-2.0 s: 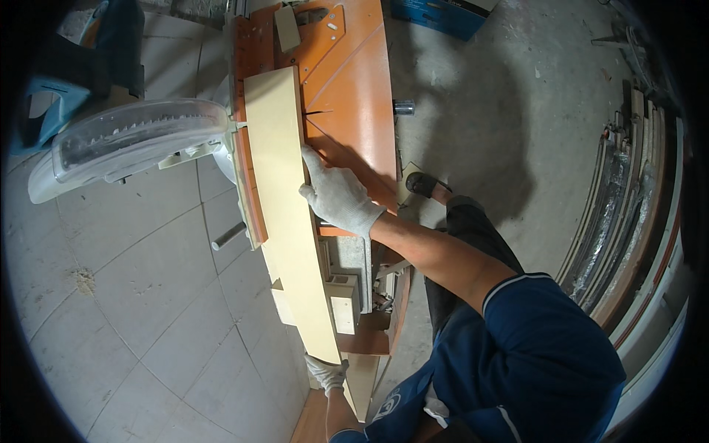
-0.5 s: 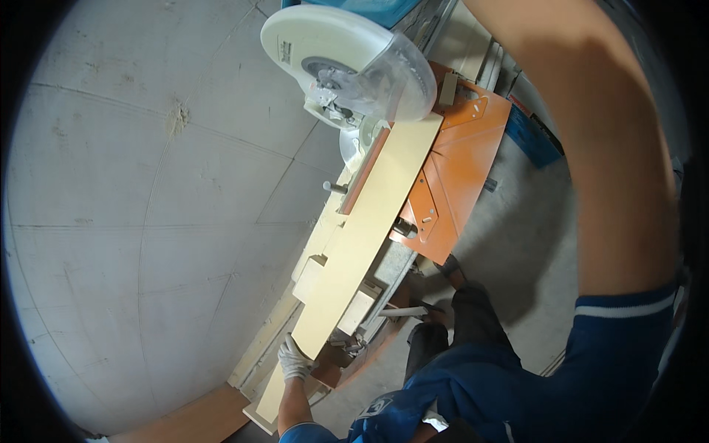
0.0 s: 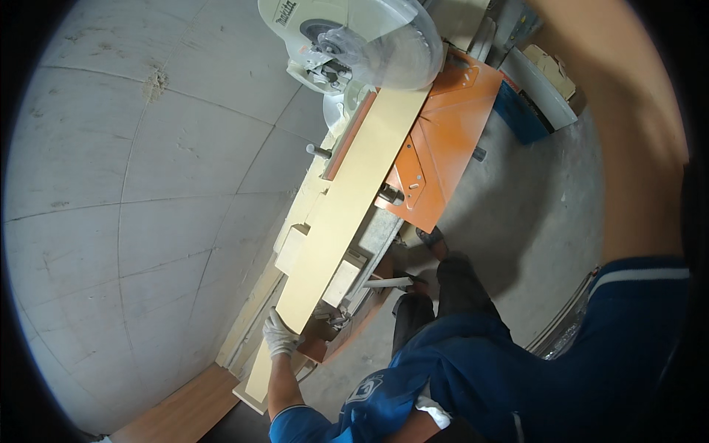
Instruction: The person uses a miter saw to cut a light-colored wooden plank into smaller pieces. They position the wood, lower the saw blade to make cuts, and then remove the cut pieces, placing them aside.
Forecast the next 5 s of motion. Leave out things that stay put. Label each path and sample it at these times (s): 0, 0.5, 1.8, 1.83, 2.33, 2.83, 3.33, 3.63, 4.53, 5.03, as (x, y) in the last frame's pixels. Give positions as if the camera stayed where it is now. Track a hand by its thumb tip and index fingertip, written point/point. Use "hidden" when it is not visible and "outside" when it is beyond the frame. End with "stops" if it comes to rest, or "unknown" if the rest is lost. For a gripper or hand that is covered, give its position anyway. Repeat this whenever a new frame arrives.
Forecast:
long light-colored wooden plank: (349, 202) (355, 199) (366, 164) (367, 163) (359, 170) (348, 186) (352, 174) (353, 170) (367, 149) (372, 149)
blue miter saw head with clear blade guard: (354, 22) (355, 25) (361, 1) (363, 0) outside outside (367, 1) (391, 21) (403, 22) (399, 26)
left hand: (299, 335)/(272, 308) (300, 333)/(274, 309) (343, 300)/(306, 277) (344, 299)/(308, 276) (350, 296)/(313, 275) (347, 299)/(314, 275) (345, 302)/(313, 276) (340, 303)/(306, 274) (356, 279)/(326, 255) (361, 274)/(334, 240)
right hand: outside outside outside outside (523, 11)/(506, 31) (526, 14)/(507, 33) (516, 13)/(497, 32) (505, 9)/(488, 27) (528, 20)/(513, 42) (531, 24)/(514, 41)

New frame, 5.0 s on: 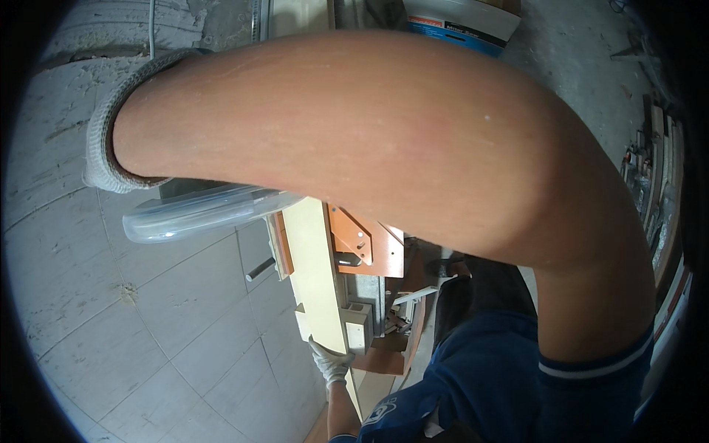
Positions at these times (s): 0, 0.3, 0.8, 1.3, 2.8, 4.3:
blue miter saw head with clear blade guard: (202, 188) (198, 191) (196, 176) (195, 183) (219, 187) (208, 172)
left hand: (350, 351)/(315, 336) (349, 349)/(313, 333) (348, 352)/(303, 331) (347, 354)/(306, 332) (341, 359)/(301, 340) (344, 325)/(299, 309)
right hand: (204, 163)/(255, 153) (193, 164)/(243, 153) (184, 155)/(230, 143) (177, 159)/(222, 147) (206, 170)/(254, 151) (143, 145)/(189, 139)

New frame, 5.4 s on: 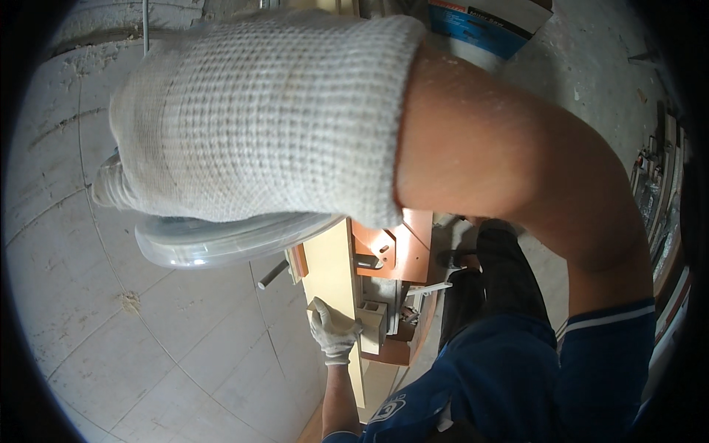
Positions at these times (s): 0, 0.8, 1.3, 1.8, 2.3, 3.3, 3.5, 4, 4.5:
long light-colored wooden plank: (329, 238) (323, 222) (320, 215) (321, 230) (326, 231) (327, 239) (327, 236) (324, 225) (327, 228)
blue miter saw head with clear blade guard: (233, 224) (245, 184) (184, 272) (150, 262) (162, 251) (176, 257) (171, 253) (214, 221) (180, 237)
left hand: (359, 321)/(313, 297) (358, 326)/(312, 302) (359, 341)/(322, 324) (353, 319)/(319, 300) (352, 309)/(317, 291) (352, 312)/(318, 291) (354, 311)/(318, 293) (361, 312)/(312, 294) (360, 314)/(317, 291)
right hand: (143, 172)/(202, 154) (253, 171)/(304, 147) (68, 315)/(108, 255) (57, 259)/(79, 218) (51, 239)/(121, 205) (59, 241)/(119, 196) (64, 240)/(132, 203) (191, 213)/(270, 164) (49, 246)/(107, 197)

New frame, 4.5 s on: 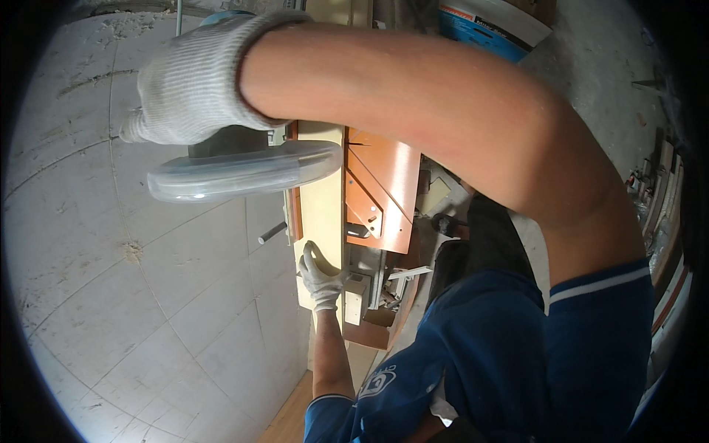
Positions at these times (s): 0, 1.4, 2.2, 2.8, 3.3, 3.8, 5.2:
blue miter saw head with clear blade guard: (238, 141) (237, 144) (238, 142) (241, 143) (261, 143) (237, 141) (261, 139)
left hand: (343, 268)/(307, 242) (339, 270)/(305, 245) (339, 271)/(306, 249) (340, 270)/(306, 247) (344, 292)/(304, 268) (343, 272)/(310, 249) (336, 266)/(309, 244)
right hand: (136, 128)/(186, 112) (162, 136)/(151, 129) (139, 133)/(168, 110) (162, 129)/(202, 108) (245, 132)/(288, 118) (117, 149)/(149, 114) (203, 126)/(246, 105)

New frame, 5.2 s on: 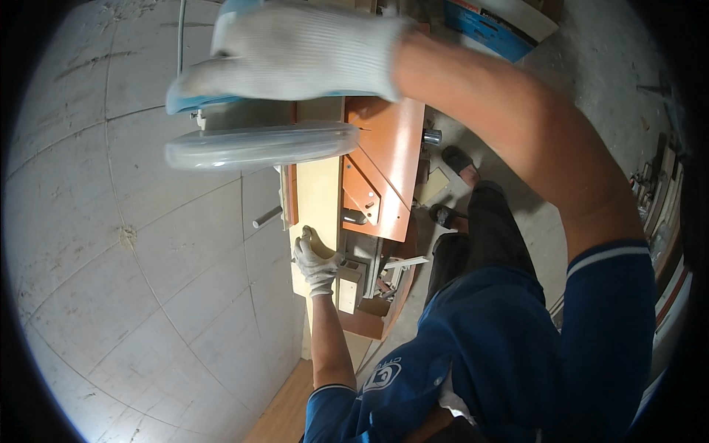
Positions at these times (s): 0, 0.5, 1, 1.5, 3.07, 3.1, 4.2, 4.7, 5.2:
blue miter saw head with clear blade guard: (257, 111) (244, 115) (239, 117) (238, 117) (234, 123) (235, 122) (247, 122) (272, 112) (241, 119)
left hand: (333, 253)/(306, 229) (338, 268)/(304, 248) (333, 252)/(304, 226) (333, 246)/(305, 223) (340, 259)/(307, 235) (340, 255)/(307, 231) (338, 252)/(303, 229) (344, 267)/(310, 244) (342, 252)/(308, 227)
right hand: (196, 94)/(243, 77) (182, 103)/(223, 87) (141, 108)/(166, 82) (136, 108)/(169, 88) (119, 125)/(155, 92) (123, 122)/(160, 91) (188, 124)/(238, 94) (218, 92)/(254, 79) (133, 116)/(171, 90)

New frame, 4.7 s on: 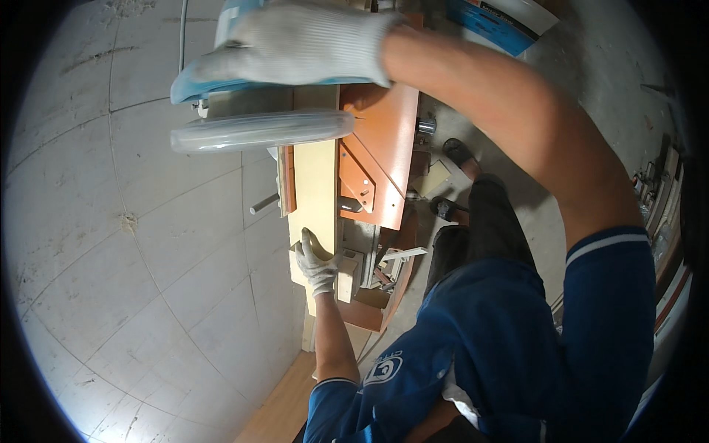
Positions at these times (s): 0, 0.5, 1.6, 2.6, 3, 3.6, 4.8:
blue miter saw head with clear blade guard: (259, 94) (233, 102) (236, 101) stops
left hand: (337, 253)/(304, 229) (335, 238)/(302, 211) (334, 243)/(301, 214) (333, 248)/(301, 218) (334, 246)/(299, 217) (334, 256)/(301, 232) (337, 228)/(297, 201)
right hand: (210, 76)/(246, 66) (136, 99)/(172, 77) (142, 96)/(179, 73) (147, 97)/(184, 75) (221, 81)/(279, 76) (179, 92)/(230, 76) (159, 92)/(201, 69)

